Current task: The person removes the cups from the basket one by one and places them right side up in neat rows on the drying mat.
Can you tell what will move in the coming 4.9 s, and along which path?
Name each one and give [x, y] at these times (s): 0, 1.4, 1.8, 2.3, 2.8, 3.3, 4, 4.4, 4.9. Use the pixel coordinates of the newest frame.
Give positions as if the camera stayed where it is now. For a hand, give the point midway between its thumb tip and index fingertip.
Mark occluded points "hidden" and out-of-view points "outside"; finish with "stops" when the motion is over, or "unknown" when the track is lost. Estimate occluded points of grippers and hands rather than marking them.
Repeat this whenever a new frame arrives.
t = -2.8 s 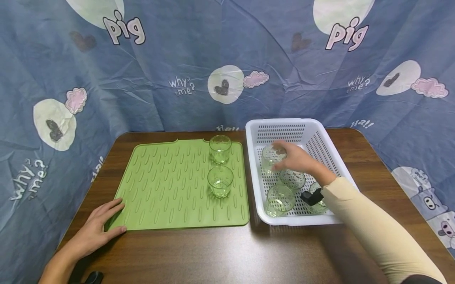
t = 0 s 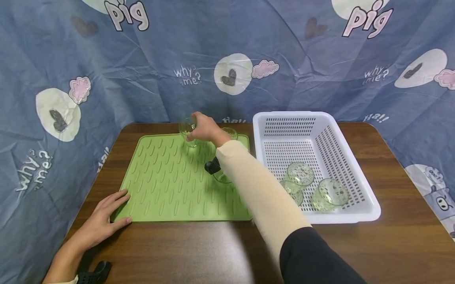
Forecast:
clear green glass cup: [190, 132] [186, 142] stops
right hand: [182, 126] [180, 136] [179, 135] [172, 122] [187, 102] [251, 110] [275, 118] [282, 134] [285, 152]

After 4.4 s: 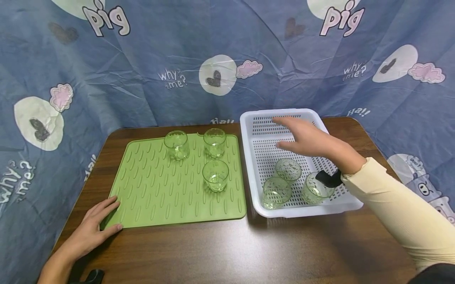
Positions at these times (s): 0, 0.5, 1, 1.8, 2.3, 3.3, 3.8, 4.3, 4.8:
clear green glass cup: [287, 171] [287, 171] [287, 171] [287, 171] [287, 170] [290, 162] [290, 156] [284, 145] [258, 136]
right hand: [267, 132] [271, 149] [279, 157] [279, 170] [279, 171] [280, 160] [282, 153] [276, 140] [249, 133]

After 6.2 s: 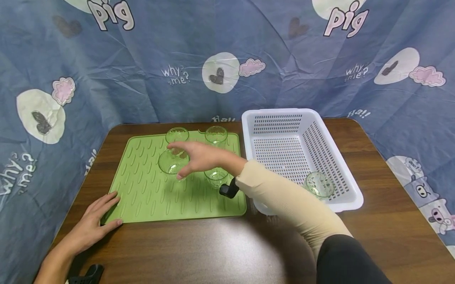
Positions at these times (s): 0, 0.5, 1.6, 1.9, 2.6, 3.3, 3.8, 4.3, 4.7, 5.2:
clear green glass cup: [173, 164] [171, 172] [171, 178] stops
left hand: [117, 207] [116, 207] [116, 207] [116, 207] [117, 207] [117, 207] [115, 202] [132, 175] [160, 159] [219, 147]
right hand: [166, 161] [163, 169] [164, 173] [164, 173] [159, 157] [217, 154] [237, 149] [275, 153] [298, 153] [323, 162]

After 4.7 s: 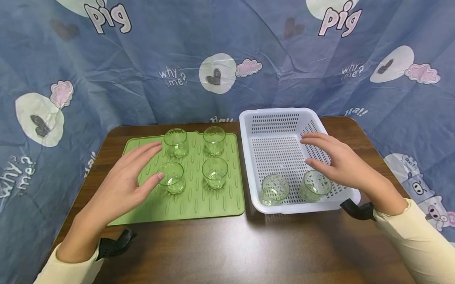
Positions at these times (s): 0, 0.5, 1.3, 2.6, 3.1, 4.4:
left hand: [158, 160] [217, 147] [252, 155] [283, 169] [269, 182] [271, 187]
right hand: [295, 151] [319, 160] [335, 183] stops

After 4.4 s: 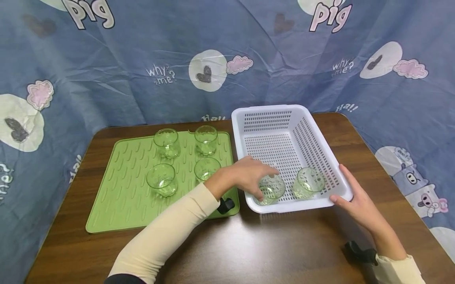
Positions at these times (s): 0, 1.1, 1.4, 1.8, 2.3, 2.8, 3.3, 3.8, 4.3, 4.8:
clear green glass cup: [271, 189] [280, 174] [277, 167] [265, 167] [217, 164] [149, 146] [119, 137] [124, 144] stops
left hand: [264, 186] [274, 173] [273, 166] [260, 166] [215, 164] [149, 143] [118, 132] [120, 136] stops

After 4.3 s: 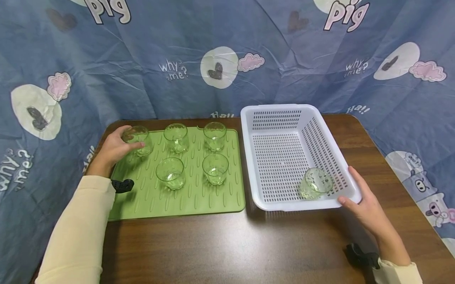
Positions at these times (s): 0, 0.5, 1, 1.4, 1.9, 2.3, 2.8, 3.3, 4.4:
left hand: [133, 133] [132, 133] [132, 132] [124, 122] [116, 112] [144, 97] [203, 82] [276, 98] [312, 157]

